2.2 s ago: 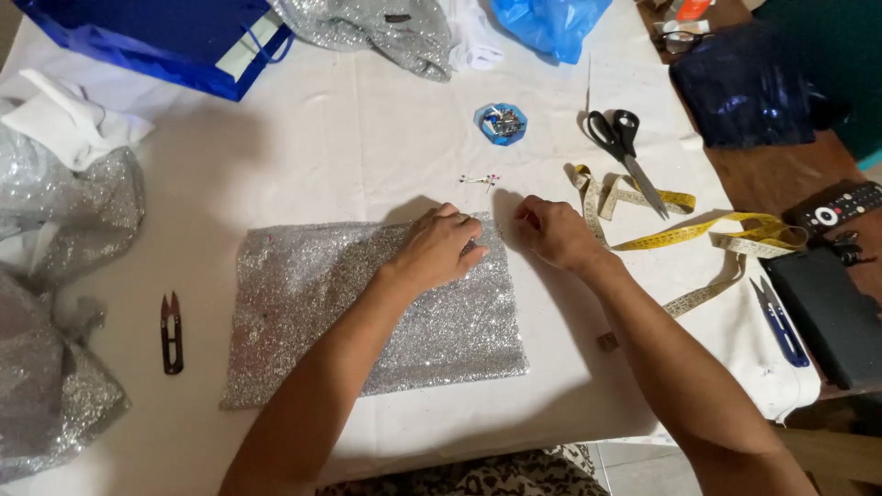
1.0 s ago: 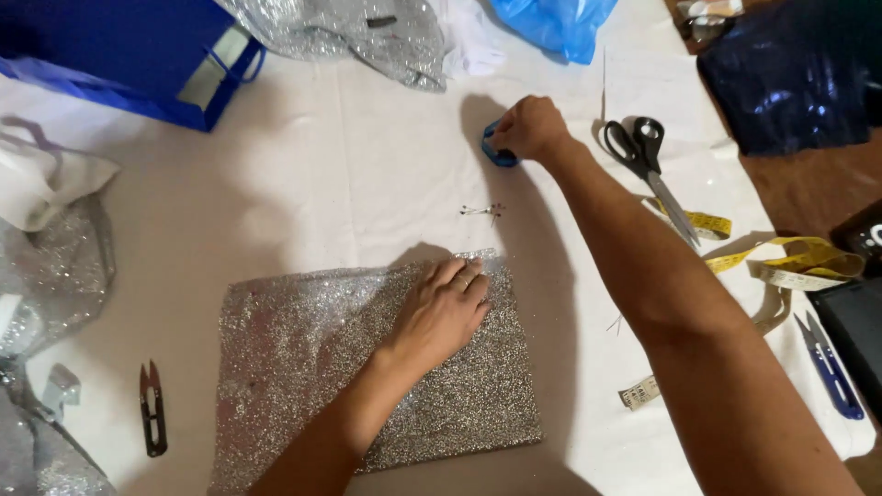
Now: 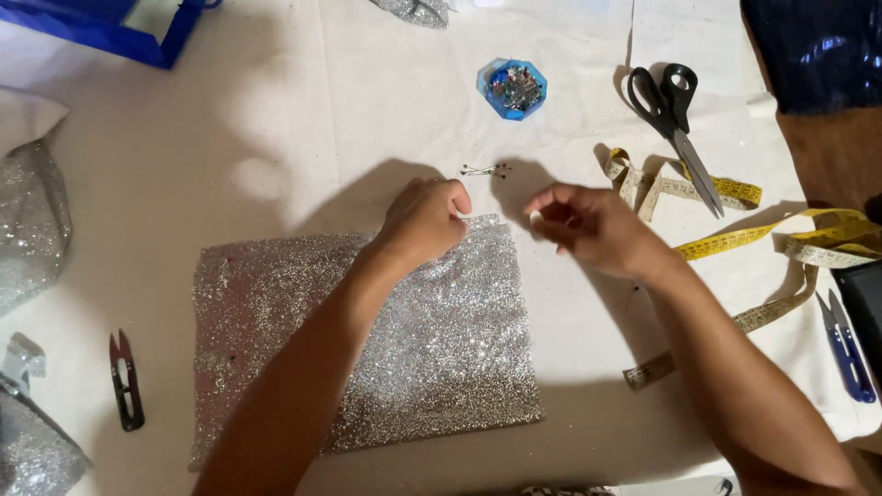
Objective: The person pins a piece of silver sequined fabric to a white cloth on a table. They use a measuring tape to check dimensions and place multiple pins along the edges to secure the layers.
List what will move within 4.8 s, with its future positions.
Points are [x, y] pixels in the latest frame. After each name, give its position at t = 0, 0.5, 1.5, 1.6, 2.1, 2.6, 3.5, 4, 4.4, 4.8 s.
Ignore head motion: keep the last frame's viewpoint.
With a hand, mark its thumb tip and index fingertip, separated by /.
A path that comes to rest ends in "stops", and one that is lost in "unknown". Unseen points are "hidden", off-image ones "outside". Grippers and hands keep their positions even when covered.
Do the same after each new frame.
small white tailor's chalk: [535, 218] [526, 234] [520, 253] [519, 253] [526, 229] hidden hidden hidden [495, 219] [492, 239]
left hand: [459, 227]/[466, 215] [460, 240]/[464, 243] [473, 262]/[475, 246] [471, 260]/[472, 247] [474, 232]/[474, 230] [517, 306]/[487, 248] [520, 324]/[493, 248] [518, 324]/[496, 247] [519, 329]/[495, 253] [484, 280]/[474, 190]
right hand: [538, 231]/[526, 215] [531, 246]/[518, 230] [522, 256]/[495, 242] [523, 258]/[495, 244] [536, 234]/[525, 220] [495, 233]/[492, 223] [489, 233]/[491, 234] [488, 222]/[492, 224] [506, 219]/[507, 212] [501, 239]/[498, 237]

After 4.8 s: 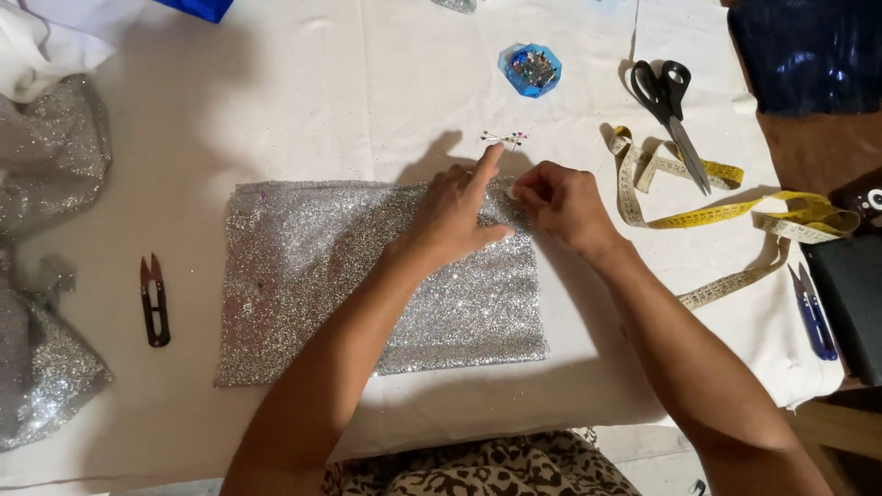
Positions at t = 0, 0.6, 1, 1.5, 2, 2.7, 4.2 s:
left hand: [502, 229]/[501, 142] [510, 250]/[501, 175] [519, 253]/[504, 182] [520, 253]/[506, 179] [516, 253]/[507, 180] [517, 254]/[501, 185] [520, 252]/[502, 209]
right hand: [520, 193]/[517, 192] [513, 192]/[512, 193] [514, 198]/[513, 197] [515, 204]/[514, 203] [511, 206]/[512, 204] [511, 207]/[509, 206] [514, 221]/[513, 219]

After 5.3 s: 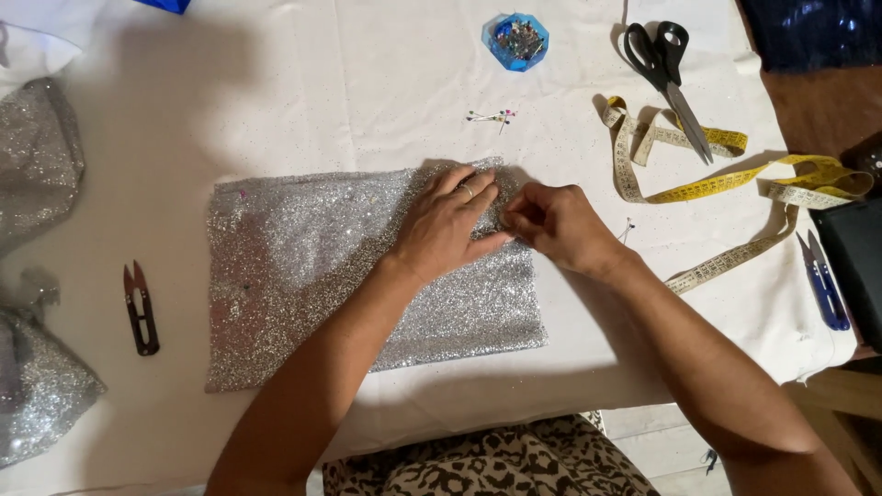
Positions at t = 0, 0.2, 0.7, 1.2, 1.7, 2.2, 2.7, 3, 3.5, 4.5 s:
small white tailor's chalk: [506, 229] [507, 230] [512, 221] [539, 206] [508, 207] [507, 217] [506, 219] [506, 220] [524, 228] [530, 238]
left hand: [509, 237]/[493, 190] [510, 237]/[494, 190] [510, 236]/[494, 190] [465, 179]/[472, 160] [503, 248]/[498, 230] [505, 249]/[501, 237] [504, 249]/[503, 236] [506, 250]/[502, 236] [505, 253]/[502, 237] [512, 263]/[512, 241]
right hand: [507, 219]/[506, 219] [507, 220]/[506, 220] [516, 220]/[510, 219] [547, 215]/[544, 212] [516, 213]/[509, 203] [512, 221]/[507, 212] [512, 224]/[508, 221] [514, 225]/[509, 223] [536, 228]/[525, 218] [534, 238]/[526, 233]

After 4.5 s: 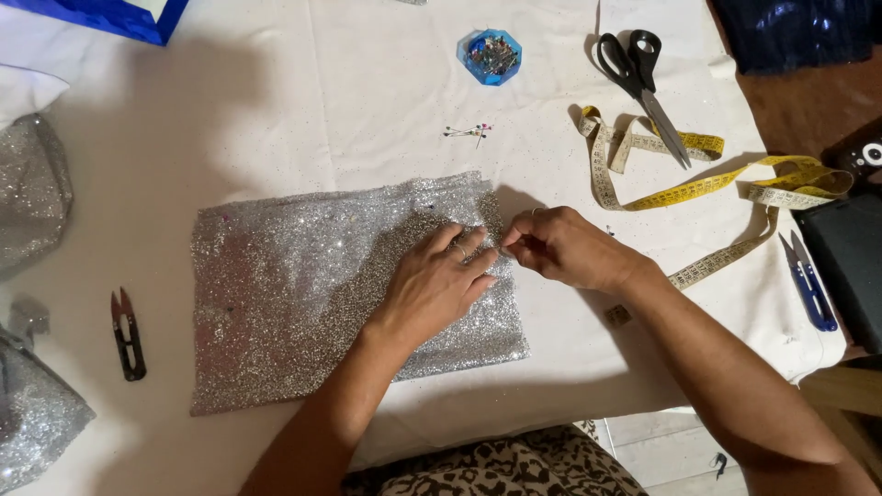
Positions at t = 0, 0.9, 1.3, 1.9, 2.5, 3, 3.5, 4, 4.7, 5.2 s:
small white tailor's chalk: [506, 252] [567, 229] [628, 241] [625, 238] [623, 240] [621, 241] [619, 240] [554, 244] [482, 233] [475, 213]
left hand: [489, 278]/[490, 255] [463, 265]/[490, 240] [488, 221]/[503, 241] [483, 226]/[492, 238] [462, 246]/[471, 245] [473, 233]/[499, 232] [477, 257]/[467, 246] [498, 258]/[459, 222] [494, 257]/[467, 232] [493, 255]/[473, 226]
right hand: [510, 252]/[502, 247] [582, 238]/[572, 228] [639, 245]/[640, 235] [635, 243]/[637, 235] [633, 245]/[632, 236] [630, 243]/[631, 236] [627, 243]/[629, 237] [562, 251]/[559, 238] [489, 236]/[483, 230] [478, 210]/[476, 205]

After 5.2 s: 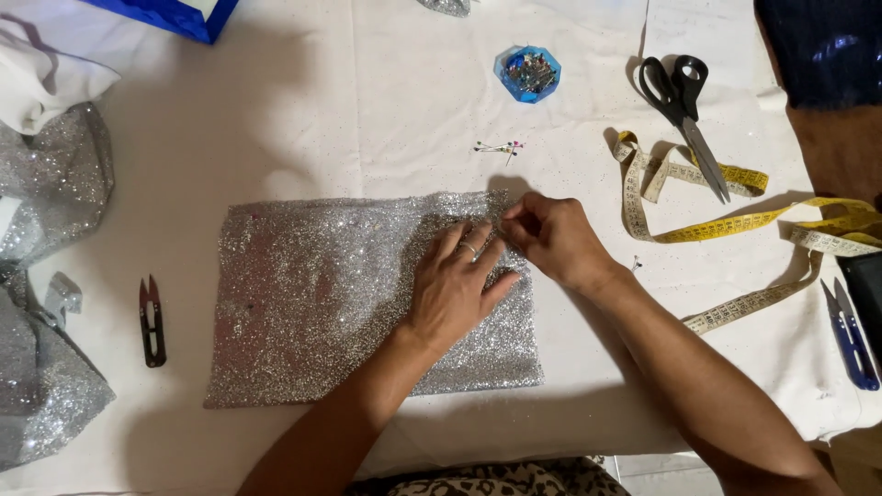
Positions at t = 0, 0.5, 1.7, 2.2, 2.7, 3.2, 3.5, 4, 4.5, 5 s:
small white tailor's chalk: [502, 230] hidden [532, 274] [540, 263] [508, 235] [503, 232] [514, 245] [508, 245] [505, 248] [510, 253]
left hand: [517, 274]/[499, 243] [518, 274]/[504, 243] [501, 355]/[522, 245] [497, 352]/[494, 302] [510, 289]/[503, 243] [514, 288]/[502, 206] [510, 285]/[490, 193] [519, 305]/[501, 219] [520, 307]/[499, 227] [517, 305]/[507, 226]
right hand: [505, 227]/[503, 222] [510, 195]/[507, 193] [538, 280]/[537, 273] [553, 274]/[546, 261] [515, 241]/[510, 233] [507, 236]/[505, 230] [519, 247]/[519, 241] [508, 246]/[513, 241] [502, 251]/[505, 247] [507, 256]/[511, 250]

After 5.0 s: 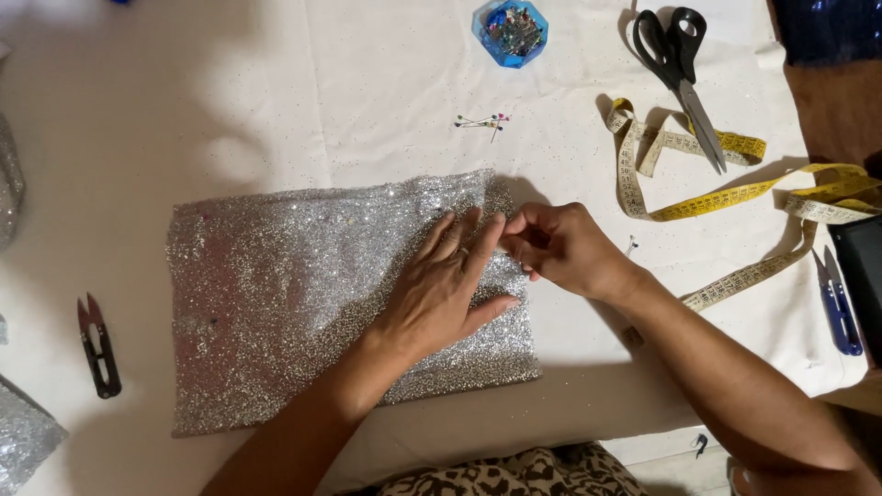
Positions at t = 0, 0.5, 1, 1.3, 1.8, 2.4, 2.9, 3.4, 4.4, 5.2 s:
small white tailor's chalk: [502, 245] [512, 256] [516, 261] [525, 258] [531, 253] [502, 260] hidden hidden hidden [579, 220]
left hand: [513, 302]/[497, 216] [514, 305]/[494, 221] [513, 305]/[495, 222] [513, 306]/[494, 221] [515, 303]/[504, 221] [537, 336]/[509, 273] stops
right hand: [499, 250]/[502, 240] [515, 254]/[511, 252] [519, 264]/[510, 260] [532, 260]/[528, 263] [543, 250]/[530, 249] [509, 264]/[504, 256] [499, 243]/[499, 238] [494, 220]/[492, 215] [505, 156]/[511, 160] [727, 110]/[717, 95]

